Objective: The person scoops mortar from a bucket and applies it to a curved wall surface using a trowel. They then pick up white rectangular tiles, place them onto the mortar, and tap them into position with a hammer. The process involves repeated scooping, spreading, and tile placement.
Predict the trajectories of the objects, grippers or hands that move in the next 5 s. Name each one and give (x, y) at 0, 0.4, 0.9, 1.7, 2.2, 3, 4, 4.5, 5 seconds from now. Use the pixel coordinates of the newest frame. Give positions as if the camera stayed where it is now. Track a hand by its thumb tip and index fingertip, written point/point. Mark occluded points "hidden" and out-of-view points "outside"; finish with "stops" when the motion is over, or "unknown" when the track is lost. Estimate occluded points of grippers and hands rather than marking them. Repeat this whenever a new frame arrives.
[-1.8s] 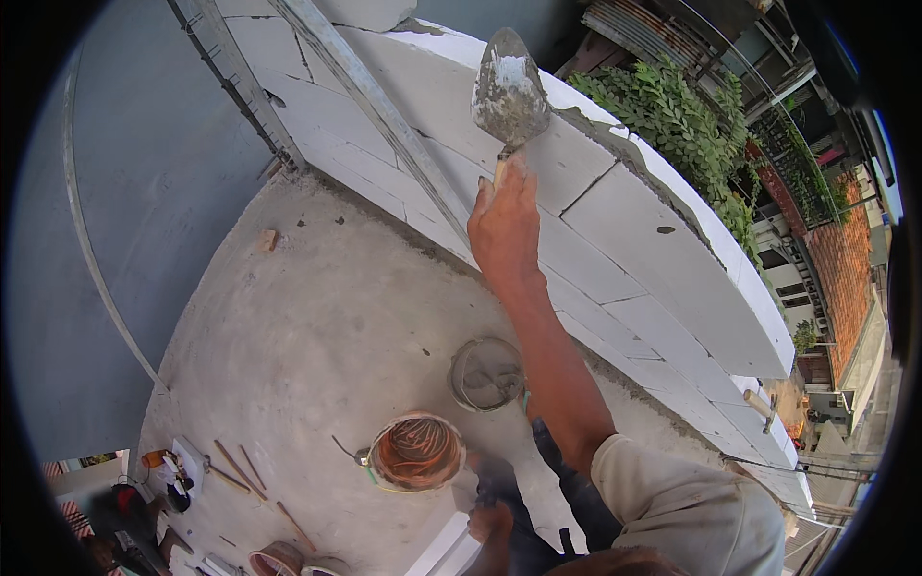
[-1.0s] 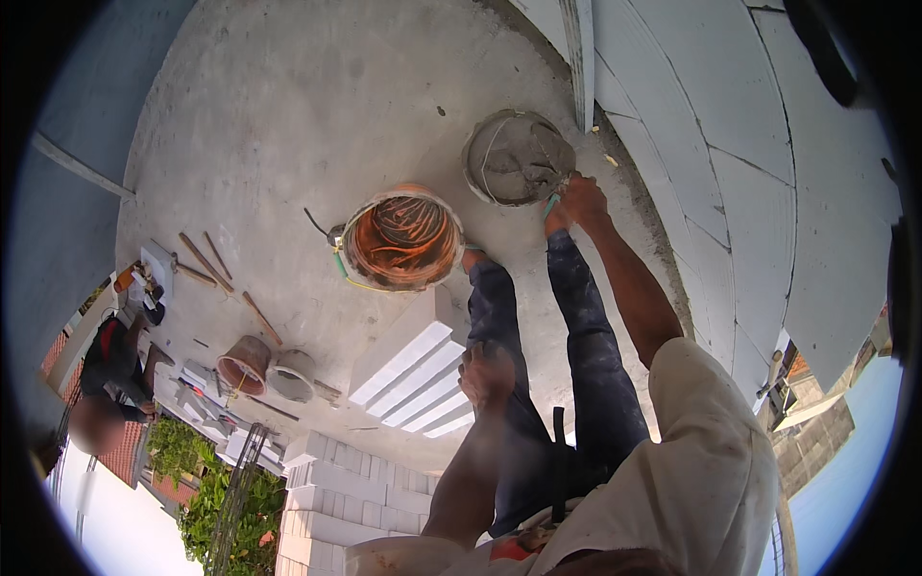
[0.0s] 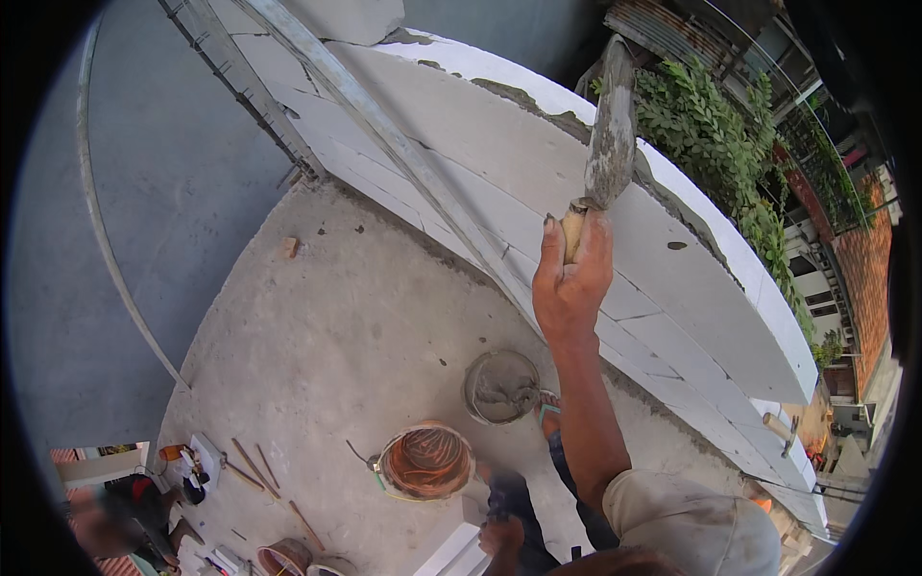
pointed metal trowel with wooden handle: (608, 151) (491, 116) (425, 227) (529, 396) (698, 355) (545, 393) (531, 376) (468, 59) (627, 152)
left hand: (511, 517)/(496, 519) (511, 518)/(495, 517) (511, 519)/(496, 520) (512, 527)/(498, 527) (505, 518)/(493, 518) (506, 515)/(490, 514) (502, 523)/(483, 518) (446, 549)/(445, 558) (430, 533)/(428, 540)
right hand: (557, 233)/(583, 203) (469, 203)/(497, 168) (425, 297)/(440, 268) (533, 412)/(539, 411) (663, 421)/(658, 394) (555, 418)/(563, 411) (547, 415)/(541, 417) (498, 108)/(502, 109) (620, 210)/(618, 207)

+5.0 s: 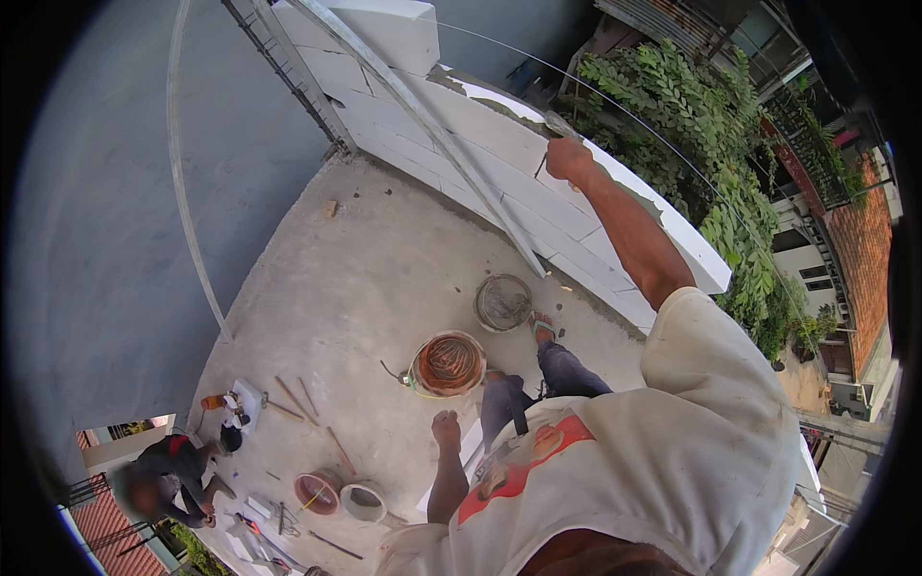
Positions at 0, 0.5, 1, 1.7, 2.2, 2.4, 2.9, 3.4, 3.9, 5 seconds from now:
pointed metal trowel with wooden handle: (559, 128) (619, 172) (612, 241) (511, 303) (485, 259) (463, 172) (418, 75) (401, 51) (391, 65) (512, 309)
left hand: (452, 411)/(451, 418) (435, 395)/(437, 398) (493, 413)/(474, 409) (525, 409)/(503, 414) (526, 413)/(508, 414) (511, 417)/(497, 418) (503, 431)/(498, 435) (506, 431)/(510, 444) (504, 427)/(509, 436) (584, 417)/(565, 438)
right hand: (555, 160)/(556, 159) (614, 211)/(614, 209) (608, 285)/(618, 289) (518, 317)/(525, 314) (511, 288)/(514, 288) (472, 216)/(465, 214) (383, 99)/(395, 98) (356, 66)/(379, 64) (342, 89)/(371, 76) (538, 320)/(539, 316)

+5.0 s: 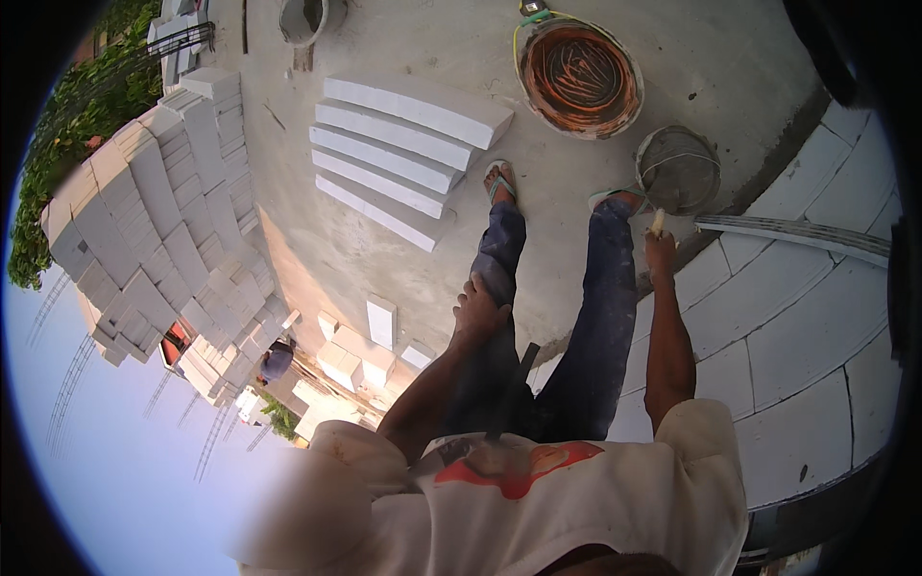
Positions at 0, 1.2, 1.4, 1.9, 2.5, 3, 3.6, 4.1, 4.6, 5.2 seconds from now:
white rectangular block: (413, 111) (392, 89) (420, 113) (500, 336) (529, 467) (622, 438) (700, 560) hidden hidden hidden
left hand: (505, 307)/(473, 276) (469, 286)/(452, 269) (468, 280)/(454, 264) (512, 299)/(533, 299) (531, 353)/(565, 365) (588, 327)/(591, 324) (687, 516)/(691, 496) unknown
right hand: (643, 225)/(647, 225) (438, 115)/(434, 83) (450, 143)/(457, 105) (496, 400)/(543, 376) (490, 481)/(553, 490) (550, 483)/(622, 483) outside unknown

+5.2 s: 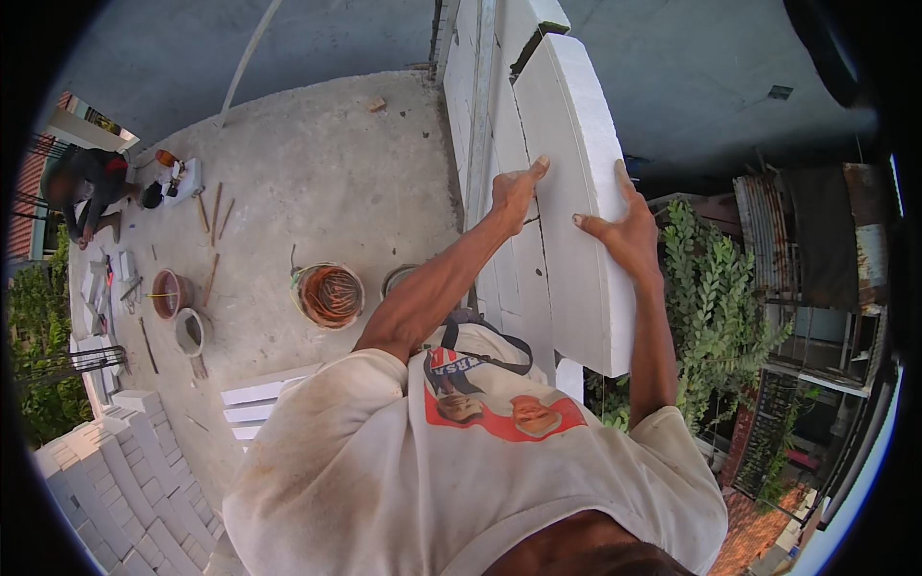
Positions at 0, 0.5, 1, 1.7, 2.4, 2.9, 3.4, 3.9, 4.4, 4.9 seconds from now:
white rectangular block: (576, 194) (572, 184) (584, 223) (577, 199) (593, 238) (593, 238) (593, 238) (587, 233) (585, 205) (588, 208)
claw hammer with wooden handle: (541, 492) (541, 492) (541, 492) (541, 492) (541, 492) (541, 492) (526, 503) (523, 507) (550, 447) (552, 398)
left hand: (547, 161)/(538, 183) (543, 147)/(535, 171) (541, 139)/(531, 163) (497, 182)/(488, 183) (361, 377)/(353, 371) (364, 388)/(355, 379) (373, 367)/(366, 366) (559, 217)/(612, 189) (584, 198)/(635, 201) (585, 204)/(635, 204)
right hand: (582, 224)/(622, 170) (576, 210)/(617, 159) (574, 202)/(615, 153) (563, 204)/(624, 143) (462, 452)/(453, 462) (543, 471)/(523, 471) (529, 477)/(519, 477) (507, 486)/(515, 481) (547, 414)/(563, 413) (546, 376)/(567, 378)

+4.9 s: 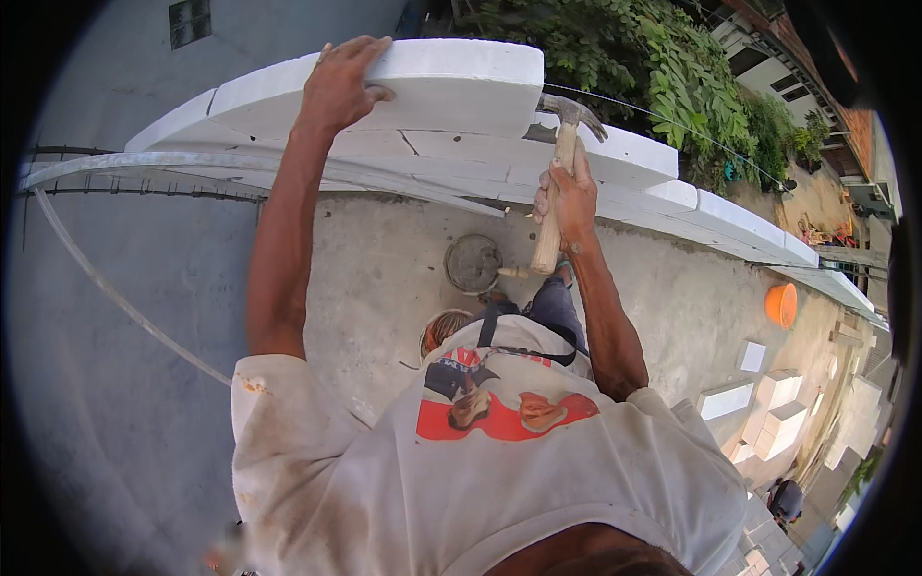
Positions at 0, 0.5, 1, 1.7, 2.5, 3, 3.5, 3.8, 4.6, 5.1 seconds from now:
pointed metal trowel with wooden handle: (494, 268) (494, 268) (494, 268) (494, 268) (494, 268) (494, 268) (494, 268) (494, 268) (495, 263) (512, 261)
white rectangular block: (392, 84) (390, 84) (387, 90) (384, 92) (396, 97) (408, 107) (349, 109) (379, 90) stops
claw hammer with wooden handle: (560, 170) (560, 172) (557, 218) outside (309, 20) outside outside (455, 241) (529, 358) (537, 362)
left hand: (385, 87)/(389, 38) (388, 87)/(392, 37) (393, 90)/(389, 41) (252, 128)/(222, 109) (246, 135)/(217, 117) (234, 139)/(212, 118) (233, 142)/(208, 132) (427, 267)/(430, 269) (543, 358)/(552, 361) (548, 362)/(555, 364)
right hand: (563, 162)/(576, 140) (563, 167)/(578, 142) (584, 230)/(595, 185) (437, 14)/outside (352, 50)/(332, 40) (462, 37)/(424, 21) (533, 77)/(473, 41) (538, 258)/(515, 231) (512, 277)/(511, 260) (541, 268)/(543, 258)

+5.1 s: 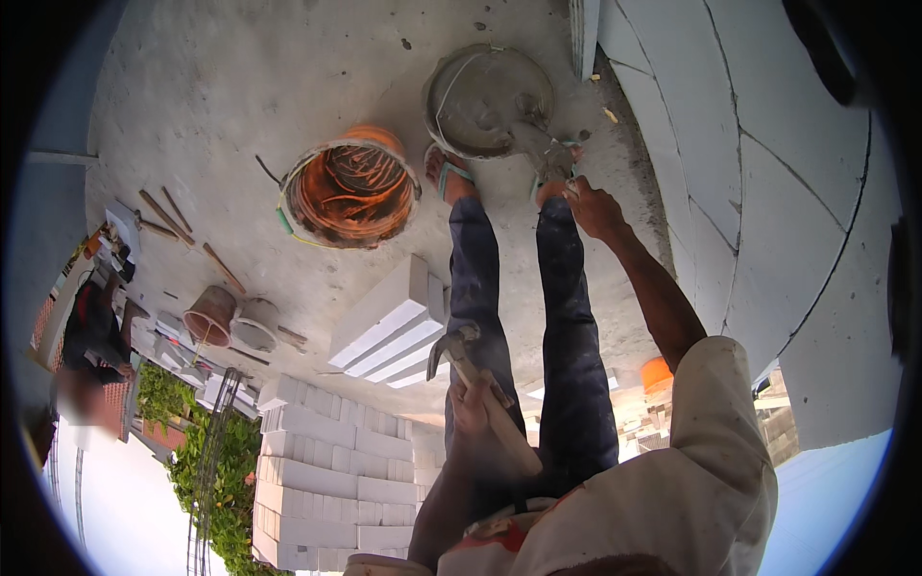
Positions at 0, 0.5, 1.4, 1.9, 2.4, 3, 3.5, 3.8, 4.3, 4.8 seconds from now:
pointed metal trowel with wooden handle: (542, 150) (529, 134) hidden hidden hidden hidden hidden hidden hidden hidden
claw hammer with wooden handle: (478, 392) (467, 390) (462, 359) (394, 358) (306, 378) (284, 345) (313, 336) (313, 381) hidden hidden
left hand: (485, 375)/(492, 382) (475, 376)/(481, 384) (447, 319)/(453, 321) (368, 334)/(381, 337) (271, 354)/(278, 355) (245, 297)/(260, 323) (313, 304)/(306, 310) (301, 339)/(305, 352) (322, 472)/(337, 478) (344, 499)/(359, 501)
right hand: (566, 196)/(578, 184) (554, 179)/(569, 164) unknown

